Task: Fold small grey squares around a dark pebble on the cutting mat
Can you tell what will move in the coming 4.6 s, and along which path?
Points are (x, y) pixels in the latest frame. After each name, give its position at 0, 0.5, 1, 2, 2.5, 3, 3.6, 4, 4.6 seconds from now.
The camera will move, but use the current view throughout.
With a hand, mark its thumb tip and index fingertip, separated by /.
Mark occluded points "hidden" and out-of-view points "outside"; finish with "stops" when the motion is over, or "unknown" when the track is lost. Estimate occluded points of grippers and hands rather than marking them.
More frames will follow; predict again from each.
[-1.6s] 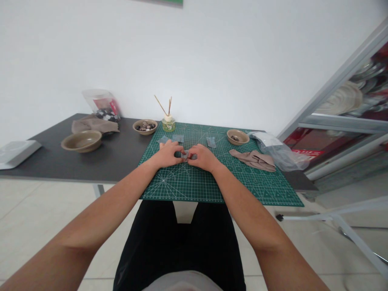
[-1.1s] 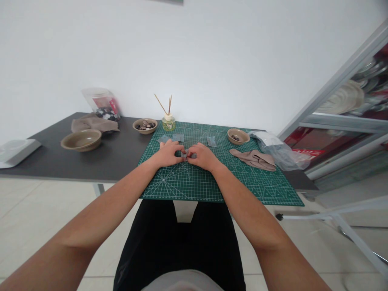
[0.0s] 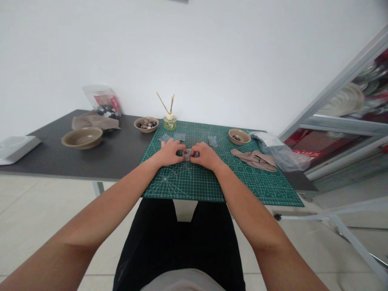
left hand: (187, 159)/(184, 155) (187, 159)/(184, 155) (187, 159)/(184, 156) (186, 159)/(184, 155) (187, 159)/(184, 155) (186, 159)/(184, 155) (187, 159)/(184, 155) (187, 156)/(189, 150) (171, 134)/(167, 136)
right hand: (190, 158)/(193, 158) (188, 158)/(191, 159) (189, 156)/(190, 157) (189, 157)/(192, 159) (189, 158)/(192, 159) (189, 157)/(192, 158) (186, 157)/(188, 158) (187, 156)/(190, 147) (186, 158)/(190, 149)

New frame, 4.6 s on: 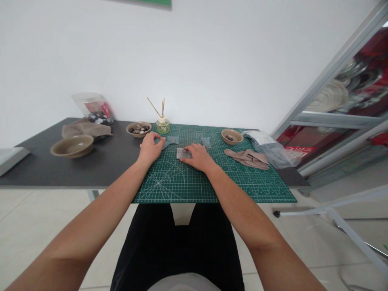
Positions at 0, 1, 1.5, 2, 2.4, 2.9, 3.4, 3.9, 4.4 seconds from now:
small grey square sheet: (173, 140) (173, 140) (173, 140) (172, 140) (171, 142) (176, 128) (183, 146) (188, 147) (190, 145)
dark pebble: hidden hidden hidden hidden hidden hidden (174, 145) (177, 147) (183, 148)
left hand: (164, 138)/(161, 139) (164, 140)/(161, 141) (163, 139)/(160, 141) (163, 139)/(160, 141) (164, 139)/(161, 142) (164, 139)/(161, 142) (176, 147)/(174, 146) (175, 150)/(177, 148) (181, 150)/(179, 151)
right hand: (180, 160)/(184, 151) (190, 132)/(189, 132) (188, 139)/(190, 135) (174, 145)/(174, 134) (171, 144)/(172, 142) (178, 128)/(179, 130) (188, 139)/(185, 142) (186, 145)/(189, 145) (188, 144)/(187, 142)

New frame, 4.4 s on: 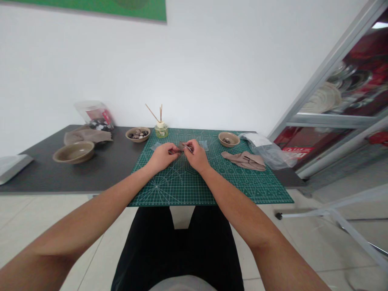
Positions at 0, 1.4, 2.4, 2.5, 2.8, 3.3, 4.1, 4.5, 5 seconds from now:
left hand: (179, 154)/(177, 154) (179, 149)/(177, 148) stops
right hand: (185, 148)/(185, 146) (185, 152)/(177, 144) stops

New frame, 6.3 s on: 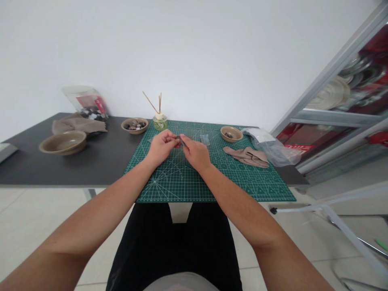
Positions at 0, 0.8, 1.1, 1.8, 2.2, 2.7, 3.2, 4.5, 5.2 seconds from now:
right hand: (185, 145)/(178, 135) (190, 139)/(184, 135) (185, 142)/(181, 140) (182, 143)/(182, 143) stops

